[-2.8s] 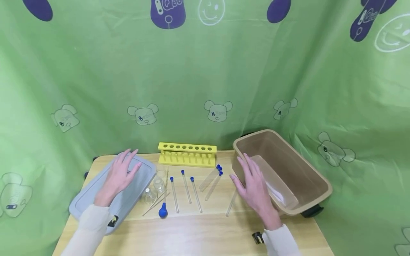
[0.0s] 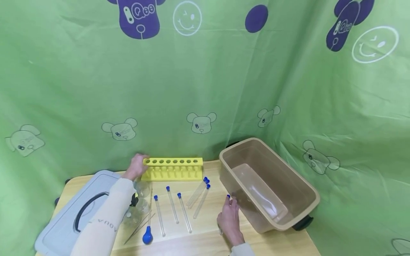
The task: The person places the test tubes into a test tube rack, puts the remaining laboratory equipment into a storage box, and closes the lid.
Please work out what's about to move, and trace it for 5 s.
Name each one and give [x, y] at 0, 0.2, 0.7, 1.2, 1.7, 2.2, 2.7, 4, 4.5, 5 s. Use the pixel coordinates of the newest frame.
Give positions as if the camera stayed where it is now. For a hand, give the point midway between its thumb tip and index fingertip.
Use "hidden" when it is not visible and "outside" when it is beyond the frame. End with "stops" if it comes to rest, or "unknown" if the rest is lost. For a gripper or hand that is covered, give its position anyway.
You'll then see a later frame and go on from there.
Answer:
yellow test tube rack: [173, 169] [173, 168] [173, 168] [172, 164] [170, 160] [168, 153] [167, 165] [176, 224] [190, 244] [195, 243]
left hand: [159, 161] [160, 161] [161, 161] [160, 157] [157, 154] [153, 148] [146, 161] [153, 218] [165, 237] [173, 237]
right hand: [237, 205] [238, 204] [237, 204] [237, 205] [238, 206] [237, 204] [239, 200] [238, 183] stops

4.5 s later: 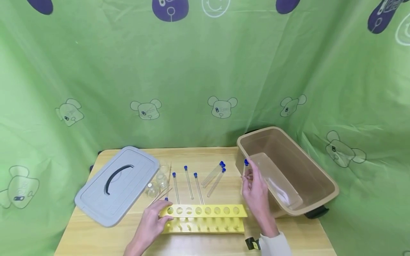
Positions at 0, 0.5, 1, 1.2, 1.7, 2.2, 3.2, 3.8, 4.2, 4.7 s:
yellow test tube rack: [204, 218] [209, 219] [206, 212] [204, 207] [201, 198] [199, 194] [196, 192] [194, 192] [193, 192] hidden
clear test tube with blue cap: [244, 176] [246, 178] [247, 177] [247, 176] [247, 174] [243, 170] [232, 172] [226, 175] [224, 178] [224, 180]
left hand: [183, 210] [190, 211] [187, 204] [186, 200] [184, 191] [184, 187] [182, 184] stops
right hand: [255, 168] [257, 169] [258, 169] [258, 168] [258, 167] [255, 163] [243, 164] [238, 167] [235, 171] [233, 175]

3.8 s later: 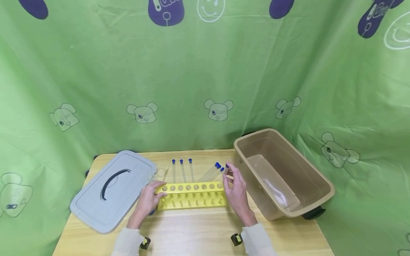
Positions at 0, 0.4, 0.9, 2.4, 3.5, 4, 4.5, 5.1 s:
clear test tube with blue cap: [224, 177] [222, 180] [221, 182] [222, 188] stops
right hand: [235, 169] [232, 173] [230, 177] [236, 166] [231, 165] [228, 171] [227, 174] [228, 175]

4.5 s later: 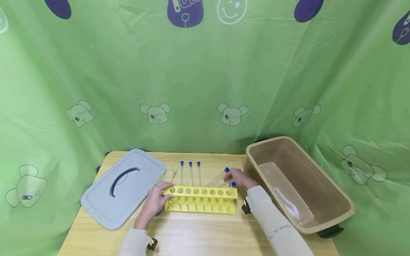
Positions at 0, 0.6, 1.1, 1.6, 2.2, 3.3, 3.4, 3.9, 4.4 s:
clear test tube with blue cap: [217, 180] [215, 180] [216, 179] [220, 173] [227, 167] [230, 166] [230, 167] [229, 173] [225, 180]
right hand: [237, 180] [237, 181] [239, 179] [238, 170] [240, 165] [246, 158] [246, 158] [244, 163] [238, 170]

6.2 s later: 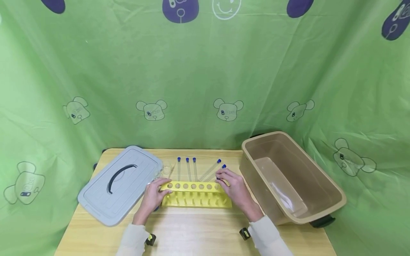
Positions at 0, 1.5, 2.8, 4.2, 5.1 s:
clear test tube with blue cap: [213, 177] [213, 177] [213, 177] [211, 178] [217, 164]
right hand: [226, 178] [227, 173] [232, 165] [227, 174] [233, 166]

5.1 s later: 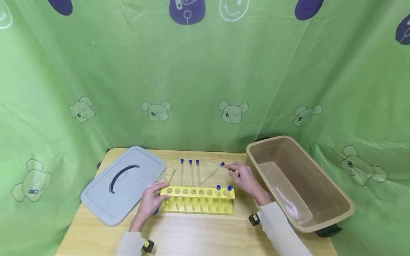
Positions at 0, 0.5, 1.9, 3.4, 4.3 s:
clear test tube with blue cap: [221, 168] [227, 169] [228, 175] [209, 184] [207, 190]
right hand: [236, 169] [241, 171] [242, 166] [222, 175] [218, 182]

